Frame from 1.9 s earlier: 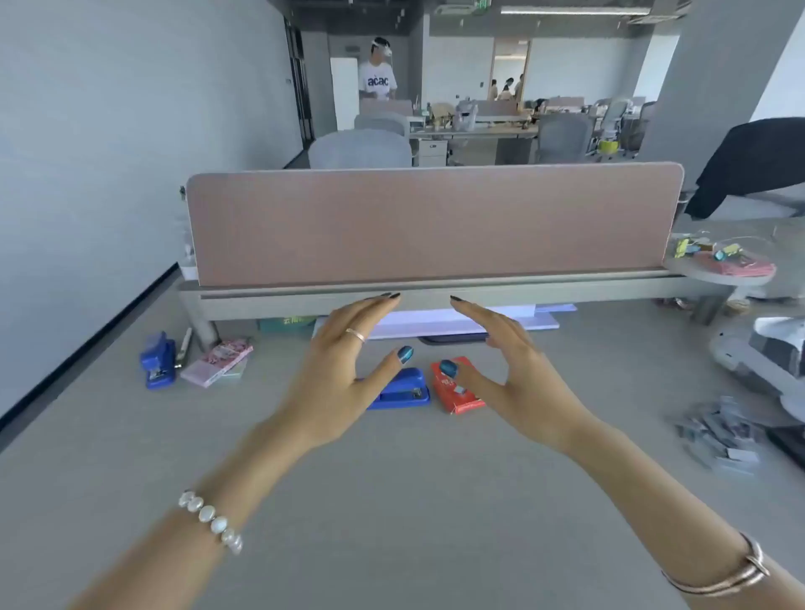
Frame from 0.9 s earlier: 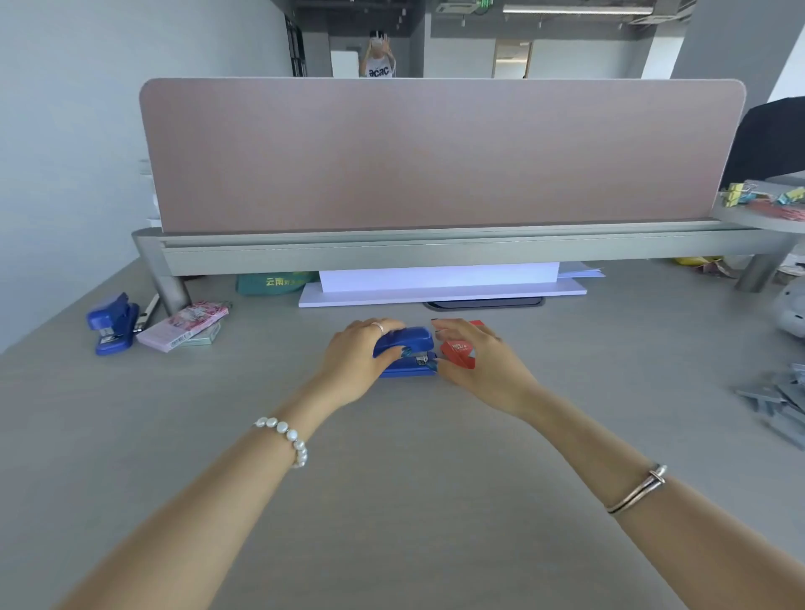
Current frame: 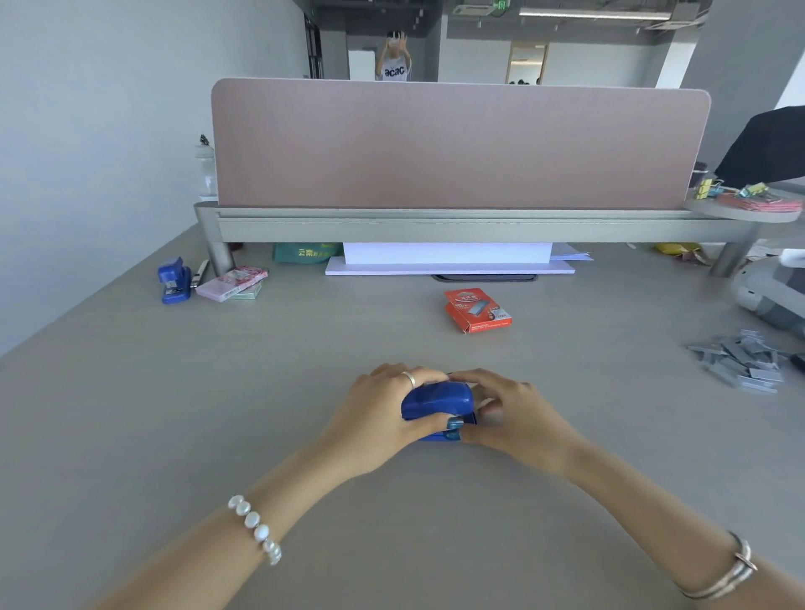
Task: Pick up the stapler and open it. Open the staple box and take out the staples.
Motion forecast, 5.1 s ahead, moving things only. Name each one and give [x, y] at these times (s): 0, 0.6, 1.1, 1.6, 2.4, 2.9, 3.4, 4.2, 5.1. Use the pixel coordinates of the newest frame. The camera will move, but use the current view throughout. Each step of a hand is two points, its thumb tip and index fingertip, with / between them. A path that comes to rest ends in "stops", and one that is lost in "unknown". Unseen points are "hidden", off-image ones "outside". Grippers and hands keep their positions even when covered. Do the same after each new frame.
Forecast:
blue stapler: [434, 410] [408, 418] [392, 418] [393, 418] [400, 417] [408, 425] stops
red staple box: [477, 309] [477, 309] [477, 309] [469, 310] [505, 387] [510, 386] [517, 394] [538, 386] [544, 388]
left hand: [450, 411]/[452, 376] [396, 360]/[399, 338] [303, 425]/[294, 391] [324, 445]/[325, 407] [334, 437]/[334, 403] [473, 390]/[481, 356] [504, 401]/[525, 386] [498, 376]/[514, 379] [530, 375]/[515, 372]
right hand: [450, 432]/[442, 382] [452, 433]/[445, 385] [456, 433]/[447, 387] [461, 326]/[469, 298] [490, 421]/[501, 369] [499, 415]/[501, 372] [514, 414]/[524, 355] [526, 407]/[529, 358] [522, 408]/[527, 362]

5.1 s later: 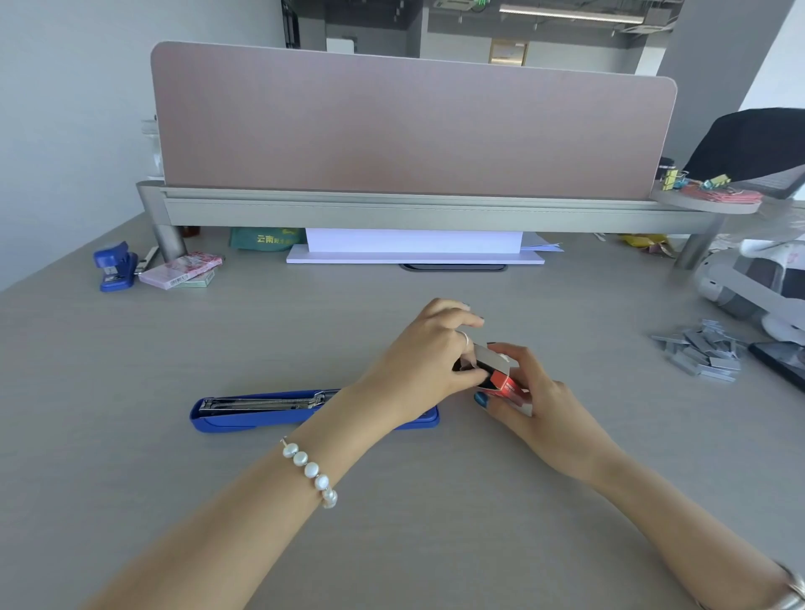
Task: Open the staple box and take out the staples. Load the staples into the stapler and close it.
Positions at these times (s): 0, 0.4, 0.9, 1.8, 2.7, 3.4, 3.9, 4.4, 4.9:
blue stapler: [314, 407] [314, 407] [314, 407] [314, 407] [314, 407] [314, 407] [314, 407] [356, 411] [347, 409]
red staple box: [498, 376] [496, 374] [497, 377] [480, 350] [493, 371] stops
strip of silver staples: hidden hidden [441, 333] [418, 337] [397, 368] [401, 386] stops
left hand: [489, 364]/[474, 361] [480, 347]/[467, 346] [466, 341]/[462, 338] [440, 343]/[433, 337] [410, 374]/[411, 354] [395, 390]/[409, 372] [395, 388]/[408, 381] [346, 436]/[360, 383] [247, 436]/[261, 404]
right hand: [481, 399]/[487, 351] [483, 390]/[481, 364] [480, 389]/[475, 352] [494, 400]/[474, 374] [414, 382]/[402, 360] [426, 396]/[405, 384] [423, 400]/[405, 391] [415, 412]/[410, 393] [415, 418]/[412, 361]

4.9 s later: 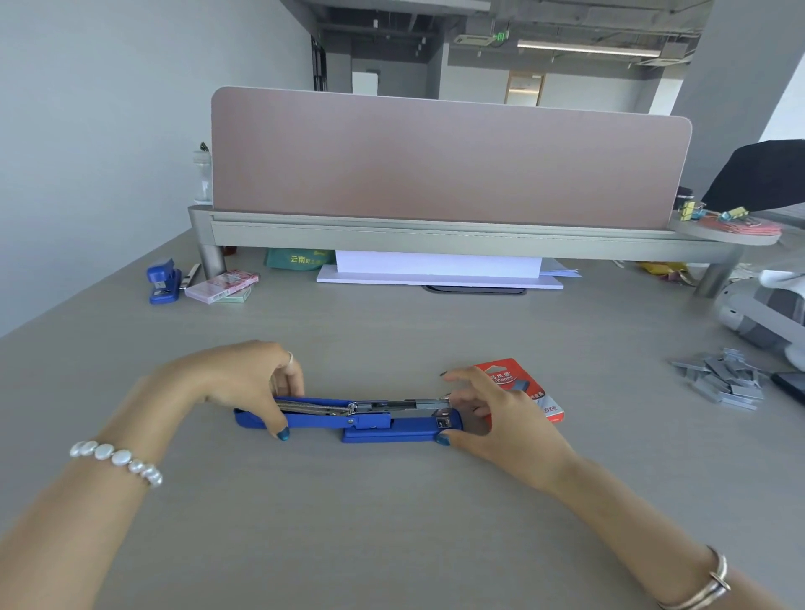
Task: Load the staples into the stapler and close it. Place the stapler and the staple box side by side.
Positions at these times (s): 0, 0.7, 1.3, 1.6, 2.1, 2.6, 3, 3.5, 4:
blue stapler: [377, 420] [407, 409] [413, 415] [418, 418] [415, 411] [420, 387] [416, 341] [412, 306] [409, 294]
red staple box: [519, 387] [519, 387] [519, 387] [519, 387] [514, 395] [491, 389] [473, 347] [460, 314] [454, 304]
left hand: [287, 440]/[300, 411] [430, 397]/[450, 360] [428, 403]/[445, 377] [430, 409]/[448, 385] [422, 411]/[439, 375] [423, 388]/[440, 361] [418, 345]/[433, 323] [413, 311]/[426, 292] [408, 297]/[420, 282]
right hand: [442, 431]/[440, 377] [446, 430]/[441, 381] [441, 432]/[439, 374] [444, 435]/[440, 378] [506, 441]/[496, 385] [487, 428]/[476, 390] [466, 377]/[462, 347] [455, 337]/[453, 314] [449, 321]/[448, 300]

